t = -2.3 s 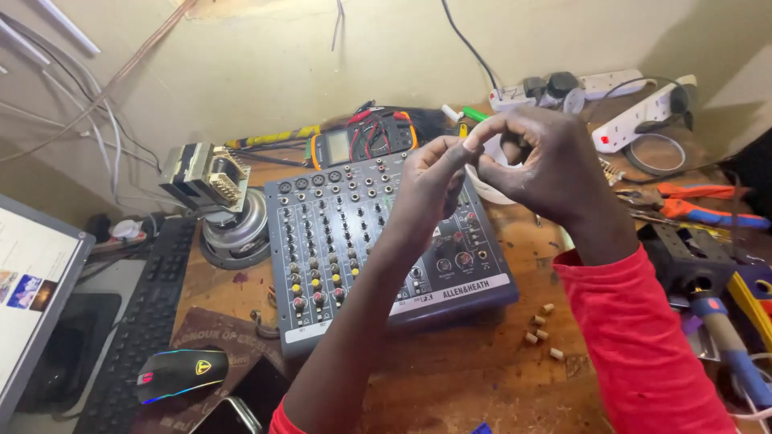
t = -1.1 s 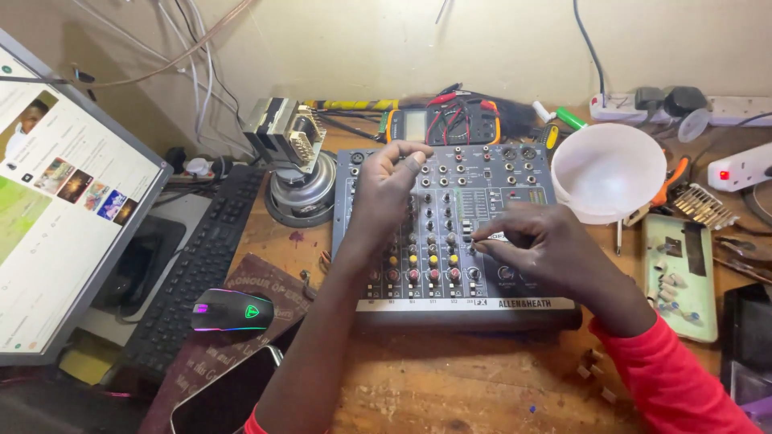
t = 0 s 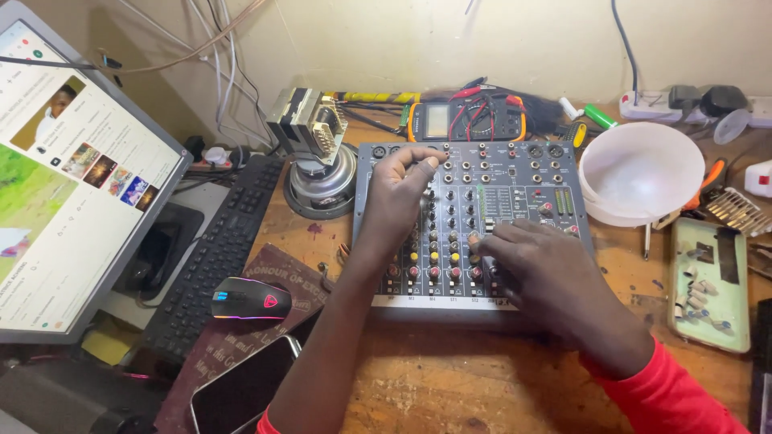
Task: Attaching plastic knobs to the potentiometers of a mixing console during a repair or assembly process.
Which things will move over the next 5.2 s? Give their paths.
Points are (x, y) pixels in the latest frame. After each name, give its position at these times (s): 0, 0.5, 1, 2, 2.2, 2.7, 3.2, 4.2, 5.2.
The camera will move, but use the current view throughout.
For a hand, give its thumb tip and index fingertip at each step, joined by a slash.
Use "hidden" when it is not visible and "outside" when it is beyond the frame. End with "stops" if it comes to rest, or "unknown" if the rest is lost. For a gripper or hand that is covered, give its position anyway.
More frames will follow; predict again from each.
small grey plastic knob: hidden hidden hidden (465, 220) (487, 191) (376, 213) (366, 229) (369, 237) (369, 237)
handful of grey plastic knobs: hidden (454, 209) (461, 209) (437, 218) (433, 220) hidden hidden hidden hidden
left hand: (436, 164)/(451, 159) (451, 197)/(467, 177) (462, 210)/(472, 177) (449, 194)/(486, 186) (424, 188)/(448, 179) (366, 211)/(369, 202) (360, 205)/(366, 219) (356, 204)/(355, 212) (372, 228)/(366, 229)
right hand: (499, 265)/(484, 256) (547, 204)/(511, 183) (545, 209)/(520, 178) (467, 219)/(474, 219) (494, 190)/(488, 185) (387, 208)/(378, 207) (373, 223)/(367, 220) (422, 201)/(388, 177) (434, 181)/(421, 189)

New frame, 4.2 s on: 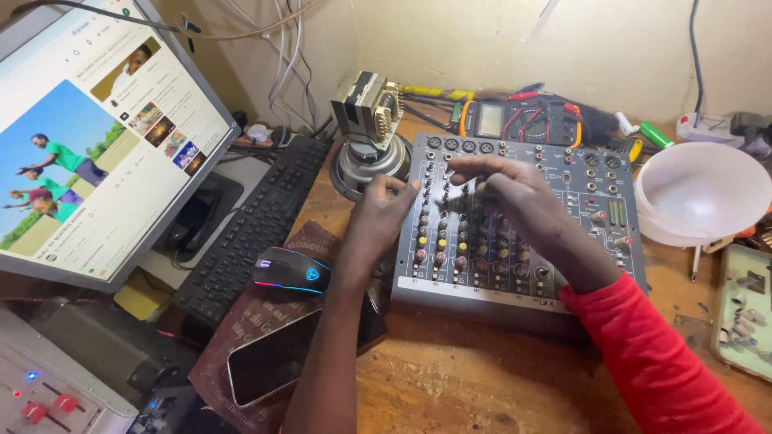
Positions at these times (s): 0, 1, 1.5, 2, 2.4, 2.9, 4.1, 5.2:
small grey plastic knob: hidden (489, 178) (477, 181) (438, 213) (440, 214) (440, 214) (444, 225) (444, 225)
left hand: (418, 185)/(410, 195) (434, 209)/(424, 211) (420, 179)/(419, 198) (409, 191)/(413, 194) (412, 179)/(423, 180) (384, 176)/(386, 164) (375, 173)/(383, 166) (394, 179)/(402, 167)
right hand: (484, 190)/(450, 163) (499, 171)/(482, 179) (492, 175)/(469, 173) (452, 212)/(439, 204) (455, 227)/(443, 215) (470, 244)/(442, 217) (478, 209)/(466, 202) (472, 226)/(460, 223)

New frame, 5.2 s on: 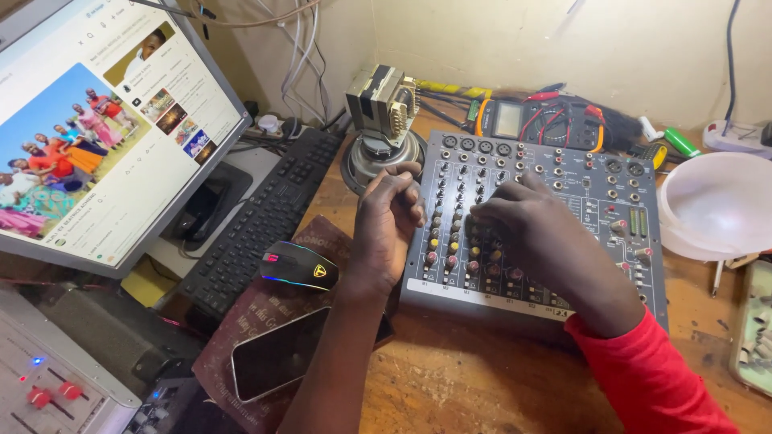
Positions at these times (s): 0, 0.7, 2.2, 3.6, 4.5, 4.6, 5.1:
small grey plastic knob: hidden (505, 198) (509, 220) (500, 232) (505, 237) stops
left hand: (409, 177)/(418, 165) (436, 168)/(473, 153) (416, 174)/(425, 165) (424, 178)/(434, 172) (616, 252)/(621, 254) (616, 248)/(619, 251) (569, 220)/(580, 219)
right hand: (488, 229)/(475, 225) (511, 209)/(496, 196) (518, 217)/(502, 211) (517, 227)/(501, 222) outside outside outside

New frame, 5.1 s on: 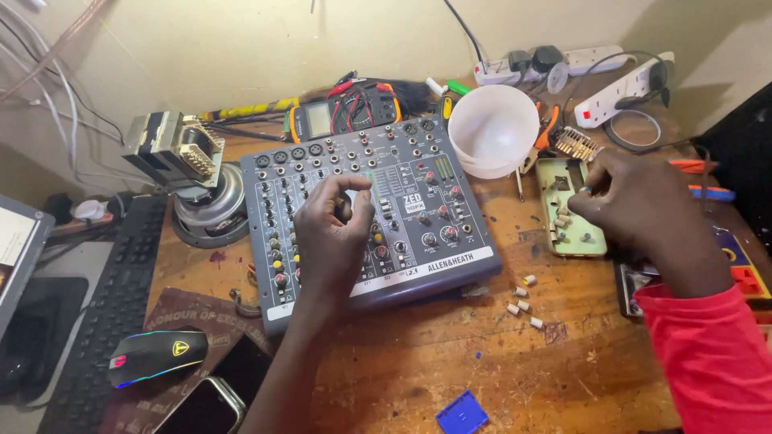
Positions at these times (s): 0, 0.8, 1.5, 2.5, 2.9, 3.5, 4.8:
grey knob with blue top: (584, 192) (491, 176) (387, 157) (371, 190) (363, 197) (362, 206) (380, 176)
left hand: (361, 196)/(370, 191) (569, 228)/(555, 223) (350, 209)/(335, 217) (345, 210)/(347, 212) (342, 205)/(344, 202) (341, 206)/(352, 196) (358, 208)/(368, 202)
right hand: (582, 202)/(593, 193) (599, 236)/(591, 229) (387, 161)/(393, 160) (371, 189)/(370, 186) (368, 193)/(364, 190) (365, 197)/(359, 194) (380, 178)/(378, 171)

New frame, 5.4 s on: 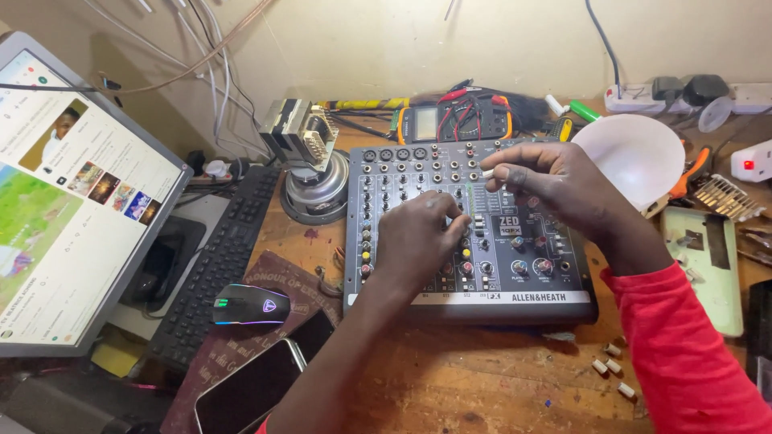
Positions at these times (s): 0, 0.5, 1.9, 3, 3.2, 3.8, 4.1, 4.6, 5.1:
grey knob with blue top: (489, 175) (465, 194) (497, 169) (495, 199) hidden hidden hidden hidden hidden
handful of grey plastic knobs: hidden hidden hidden (427, 209) (437, 212) (402, 203) (413, 203) (507, 239) hidden
left hand: (464, 215)/(459, 215) (395, 192)/(419, 171) (346, 175)/(371, 195) (421, 195)/(446, 211) (429, 200)/(445, 226) (405, 217)/(403, 188) (415, 219)/(417, 186) (500, 233)/(531, 234) (713, 239)/(717, 234)
right hand: (495, 173)/(481, 168) (475, 196)/(460, 185) (505, 167)/(496, 157) (497, 200)/(464, 183) (451, 226)/(438, 202) (521, 181)/(501, 174) (542, 168)/(509, 169) (724, 156)/(690, 153) outside/(744, 216)

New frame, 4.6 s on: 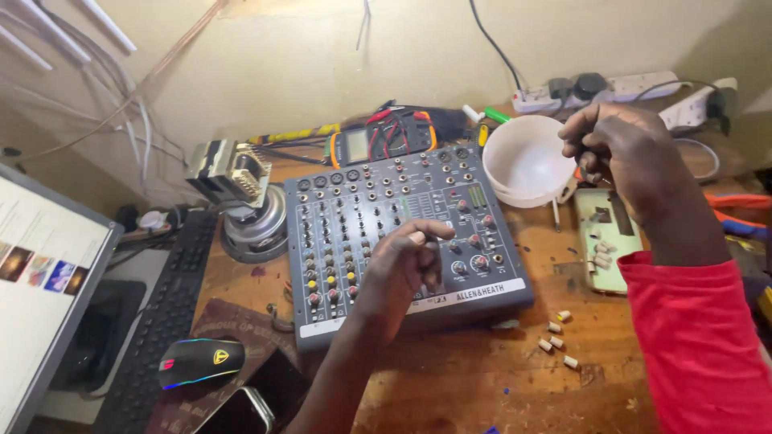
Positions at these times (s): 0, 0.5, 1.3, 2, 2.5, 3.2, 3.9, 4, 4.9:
handful of grey plastic knobs: (429, 244) hidden hidden hidden hidden hidden (493, 231) (458, 226) (355, 224)
small bunch of grey plastic knobs: (602, 254) (602, 254) (602, 254) hidden hidden hidden hidden hidden (584, 264)
left hand: (422, 239)/(451, 235) (605, 213)/(609, 207) (581, 224)/(579, 233) (596, 260)/(588, 246) (584, 255)/(583, 246) (593, 267)/(590, 255) (496, 211)/(505, 218) (458, 210)/(475, 210) (366, 234)/(356, 245)
right hand: (594, 141)/(569, 142) (658, 177)/(628, 188) (611, 239)/(617, 246) (657, 191)/(639, 175) (610, 258)/(607, 252) (607, 274)/(616, 211) (577, 266)/(585, 261) (587, 272)/(587, 260) (577, 278)/(579, 262)

